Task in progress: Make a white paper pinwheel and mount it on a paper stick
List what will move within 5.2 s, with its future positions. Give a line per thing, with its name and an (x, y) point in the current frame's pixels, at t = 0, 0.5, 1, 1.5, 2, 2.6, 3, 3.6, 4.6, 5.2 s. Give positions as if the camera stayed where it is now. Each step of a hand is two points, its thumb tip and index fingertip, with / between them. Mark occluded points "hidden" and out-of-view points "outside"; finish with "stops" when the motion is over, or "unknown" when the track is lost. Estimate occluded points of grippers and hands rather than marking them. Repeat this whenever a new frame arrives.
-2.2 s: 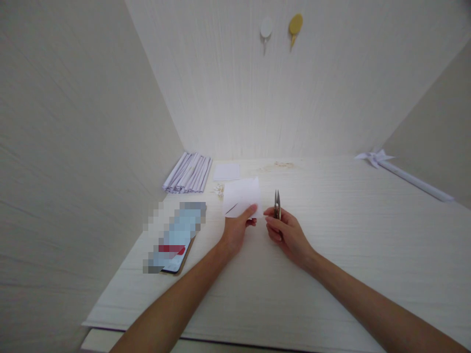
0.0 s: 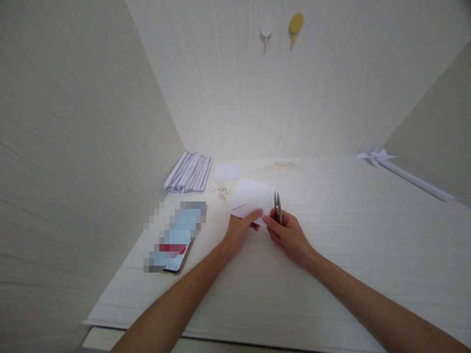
white square paper with diagonal slits: (253, 199) (253, 198) (253, 199) (241, 195) (235, 194) stops
small metal thread snips: (278, 211) (278, 210) (278, 210) (273, 215) (265, 230) stops
left hand: (262, 210)/(260, 210) (262, 210)/(259, 212) (262, 210)/(260, 212) (253, 203)/(252, 203) (248, 200)/(250, 200) (249, 200)/(251, 201) (249, 200)/(252, 201) (250, 200)/(251, 201) (248, 198)/(249, 198) (249, 198)/(249, 197)
right hand: (264, 216)/(271, 222) (265, 214)/(272, 223) (265, 215)/(271, 223) (271, 210)/(264, 219) (259, 222)/(264, 237) stops

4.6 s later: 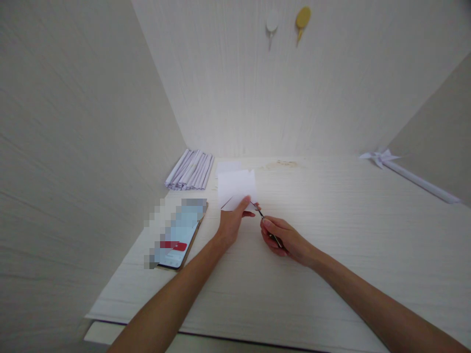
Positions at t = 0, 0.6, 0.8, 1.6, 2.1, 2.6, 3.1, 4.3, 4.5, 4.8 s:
small metal thread snips: (268, 226) (268, 225) (268, 226) (269, 226) (269, 225) (268, 224) (268, 225) (267, 225) (267, 226) (280, 214)
right hand: (261, 219)/(269, 236) (261, 219)/(269, 236) (262, 219)/(270, 236) (261, 219)/(270, 235) (261, 219)/(270, 235) (261, 218)/(269, 235) (261, 219)/(270, 235) (260, 220)/(269, 236) (261, 219)/(268, 234) (270, 211)/(273, 221)

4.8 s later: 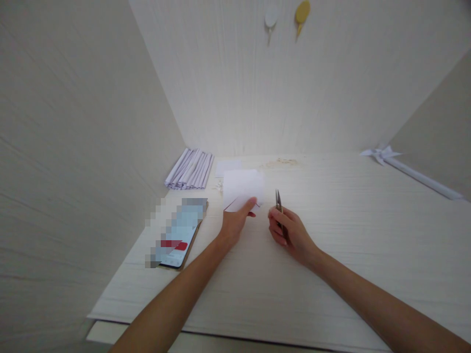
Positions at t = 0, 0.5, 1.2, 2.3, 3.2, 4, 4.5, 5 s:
white square paper with diagonal slits: (244, 189) (253, 193) (259, 192) (252, 194) (246, 193) (252, 196) stops
small metal thread snips: (280, 212) (280, 209) (293, 204) (282, 210) stops
left hand: (255, 198)/(253, 197) (263, 204)/(260, 214) (256, 201)/(255, 200) (261, 204)/(258, 202) (257, 202)/(252, 196) (261, 204)/(258, 210) (262, 205)/(259, 210) (263, 205)/(258, 201)
right hand: (270, 209)/(273, 219) (267, 213)/(272, 219) (273, 208)/(279, 211) (265, 216)/(267, 218) (267, 217)/(269, 221) (263, 219)/(267, 218) (265, 216)/(268, 219) (266, 213)/(269, 218)

